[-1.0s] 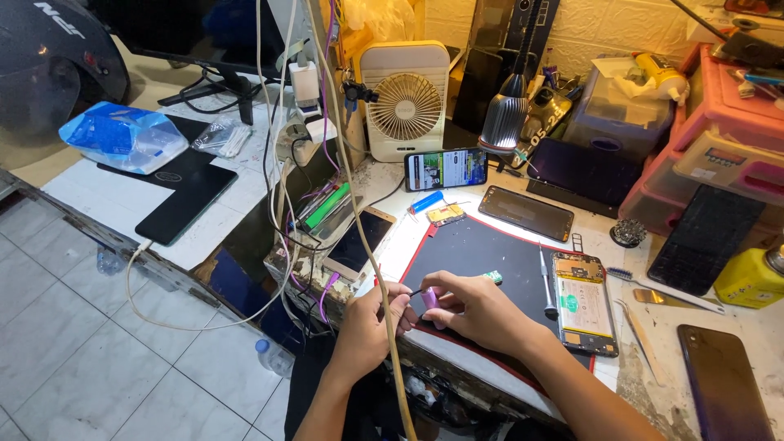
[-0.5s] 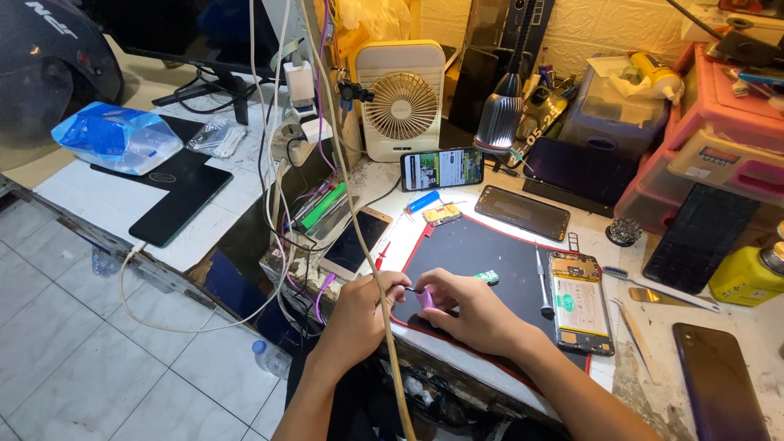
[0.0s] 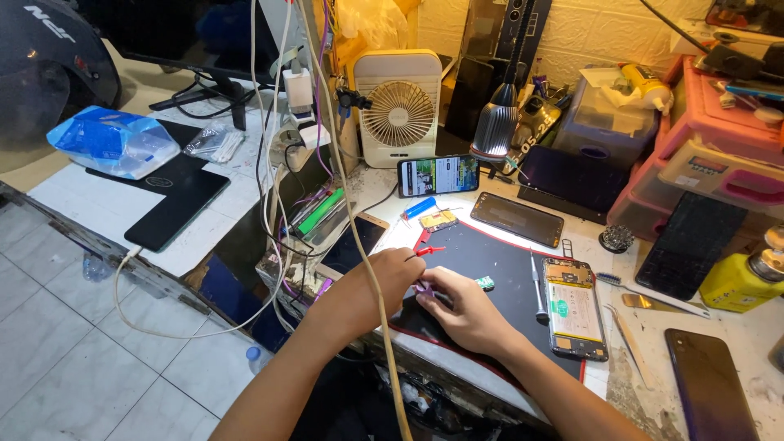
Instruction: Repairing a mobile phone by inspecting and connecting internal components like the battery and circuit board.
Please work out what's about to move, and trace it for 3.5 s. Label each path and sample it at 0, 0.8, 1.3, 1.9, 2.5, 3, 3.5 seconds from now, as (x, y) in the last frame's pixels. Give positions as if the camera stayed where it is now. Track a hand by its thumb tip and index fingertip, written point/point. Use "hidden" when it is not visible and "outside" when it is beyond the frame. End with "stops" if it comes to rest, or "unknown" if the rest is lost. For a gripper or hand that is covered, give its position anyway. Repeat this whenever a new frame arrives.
purple cylindrical battery: (425, 292) (436, 319) (438, 325) (438, 316) (440, 317) (439, 314) (440, 310)
black test lead with red clip: (416, 255) (420, 259) (419, 256) (414, 242) (414, 236) (410, 232) (410, 229)
left hand: (401, 278)/(413, 283) (414, 280)/(419, 281) (422, 281)/(423, 284) (428, 271)/(431, 271) (433, 262)/(434, 274) (425, 265)/(431, 262) (428, 258)/(434, 261)
right hand: (417, 299)/(408, 284) (427, 282)/(412, 296) (425, 284)/(405, 293) (430, 278)/(413, 286) (432, 282)/(408, 269) (431, 276)/(413, 285) (435, 272)/(414, 273)

